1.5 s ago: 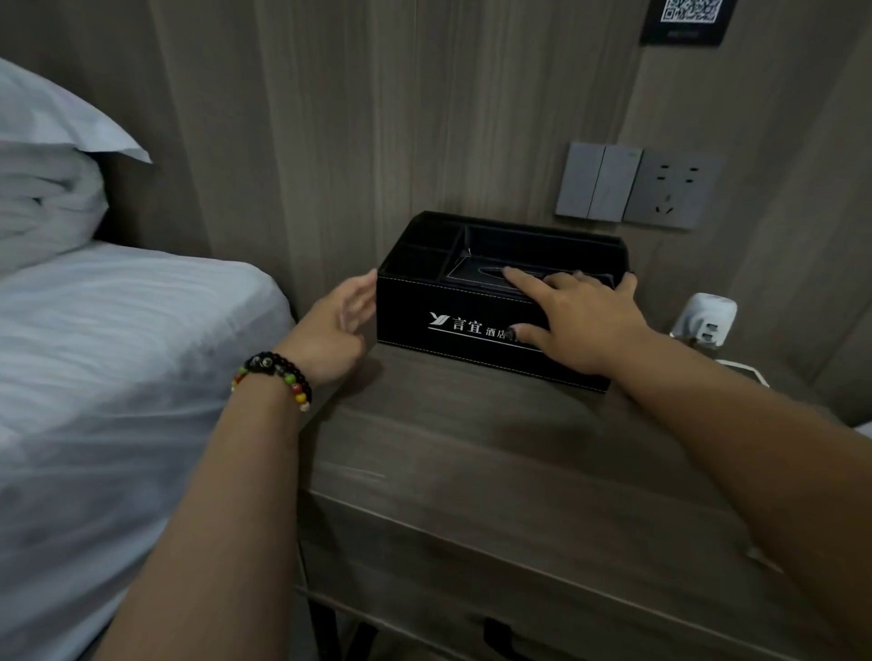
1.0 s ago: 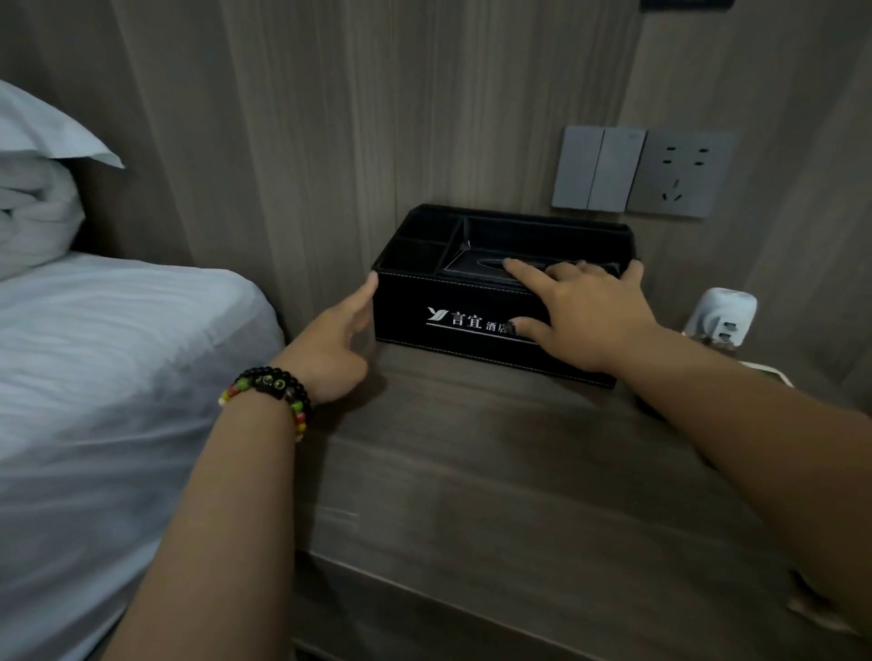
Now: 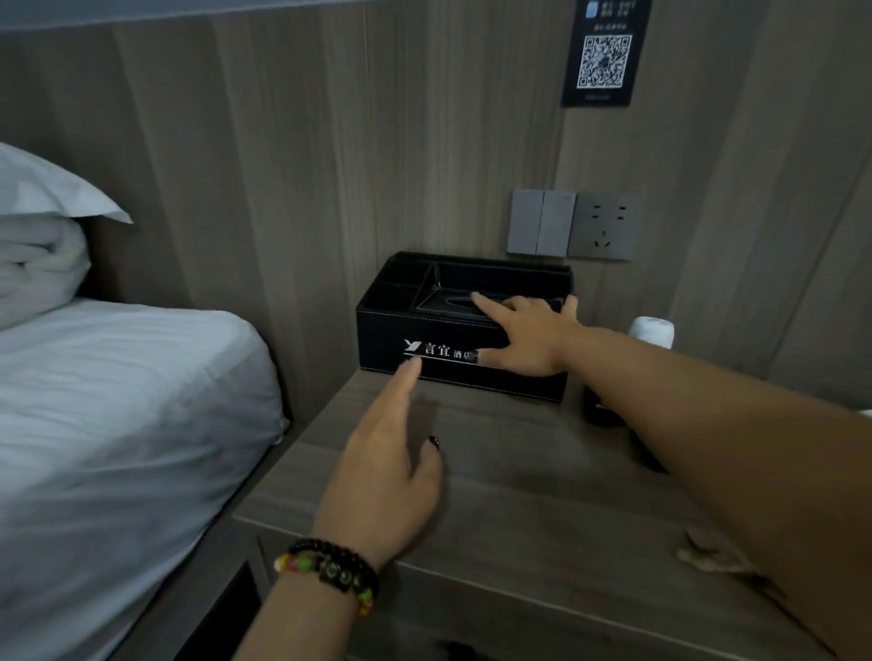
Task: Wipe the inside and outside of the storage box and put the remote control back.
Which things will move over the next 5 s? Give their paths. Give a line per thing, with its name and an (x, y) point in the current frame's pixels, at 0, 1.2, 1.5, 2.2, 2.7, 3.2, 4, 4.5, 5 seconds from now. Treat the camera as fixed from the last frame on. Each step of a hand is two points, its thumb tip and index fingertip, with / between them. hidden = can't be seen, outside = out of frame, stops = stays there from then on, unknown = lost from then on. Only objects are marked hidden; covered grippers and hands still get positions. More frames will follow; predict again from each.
white air conditioner remote: hidden (722, 418) (645, 349) (437, 302) (409, 200) (406, 248) (400, 260) stops
black remote with round pad: (646, 452) (646, 452) (646, 452) (646, 452) (646, 452) (646, 452) (646, 452) (646, 452) (652, 425)
left hand: (439, 439)/(427, 347) (570, 441)/(547, 352) (563, 436)/(541, 363) (428, 374)/(414, 331) (353, 358)/(319, 330) (358, 352)/(346, 335) (399, 340)/(402, 325) (448, 338)/(447, 320) (519, 423)/(483, 334)
right hand: (474, 350)/(476, 287) (697, 405)/(710, 405) (624, 369)/(627, 334) (401, 266)/(454, 171) (395, 174)/(424, 125) (389, 243)/(411, 202) (386, 250)/(418, 200) (636, 380)/(620, 330) (627, 414)/(649, 401)

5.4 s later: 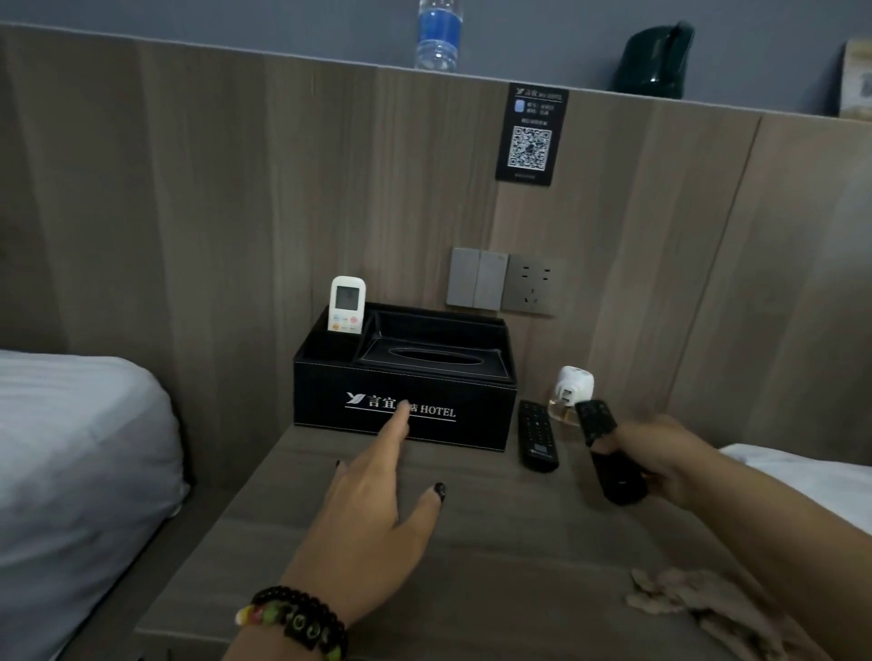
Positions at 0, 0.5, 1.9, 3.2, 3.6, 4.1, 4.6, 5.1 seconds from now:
black remote with round pad: (609, 451) (436, 348) (348, 287) (351, 317) (351, 317) (351, 317) (351, 317) hidden
long black TV remote: (537, 435) (537, 435) (537, 435) (537, 435) (537, 436) (563, 416) (352, 277) (346, 295)
left hand: (451, 479)/(413, 381) (412, 438)/(405, 384) (377, 420)/(352, 348) (389, 407)/(369, 347) (428, 423)/(409, 359) (367, 422)/(350, 359) (360, 411)/(324, 340) (369, 413)/(330, 348)
right hand: (593, 451)/(598, 448) (416, 362)/(449, 316) (338, 300)/(360, 246) (415, 292)/(406, 279) (542, 414)/(559, 413) (545, 422)/(566, 391) (333, 288)/(366, 202) (327, 308)/(391, 241)

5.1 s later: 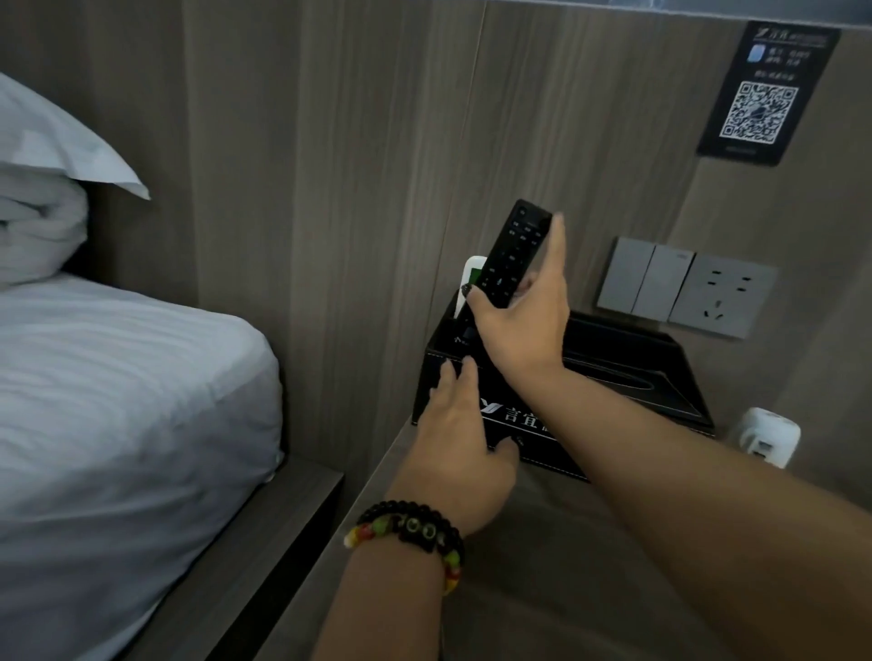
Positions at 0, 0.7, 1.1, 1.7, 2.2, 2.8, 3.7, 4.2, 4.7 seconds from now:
long black TV remote: (500, 279) (483, 306) (485, 327) (495, 317) stops
white plug-in mosquito repellent: (764, 440) (764, 440) (764, 440) (764, 440) (755, 431) (795, 338) (451, 278) (496, 325) (493, 322)
left hand: (514, 430)/(471, 341) (515, 432)/(479, 351) (527, 441)/(486, 360) (507, 446)/(479, 373) (539, 442)/(516, 368) (595, 412)/(571, 322) (480, 280)/(433, 269) (518, 332)/(458, 288) (503, 332)/(453, 265)
right hand: (467, 292)/(560, 218) (454, 318)/(469, 309) (470, 306)/(491, 291) (805, 361)/(840, 360) (734, 411)/(746, 411) (778, 306)/(777, 299) (542, 337)/(559, 309) (528, 343)/(548, 331) (529, 344)/(549, 335)

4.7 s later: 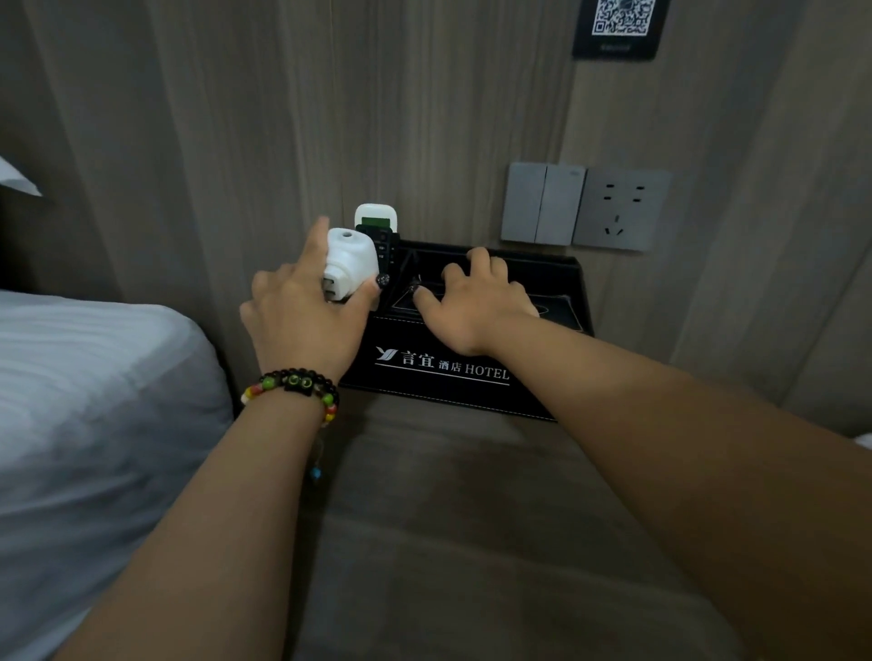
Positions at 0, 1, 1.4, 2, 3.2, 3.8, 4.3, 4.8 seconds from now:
long black TV remote: (383, 256) (370, 245) (376, 239) (370, 237) (377, 250) stops
beige cleaning cloth: hidden hidden hidden hidden (642, 544) (704, 388) (423, 450) (521, 592)
left hand: (377, 276)/(317, 214) (361, 272)/(311, 208) (376, 269)/(316, 215) (378, 288)/(334, 245) (486, 579)/(443, 482) (482, 543)/(460, 480) (159, 536)/(122, 478) (313, 572)/(310, 506)
right hand: (419, 286)/(450, 276) (370, 255)/(365, 226) (385, 237)/(384, 220) (398, 239)/(387, 227) (619, 571)/(594, 493) (693, 399)/(685, 373) (424, 465)/(398, 418) outside/(505, 564)

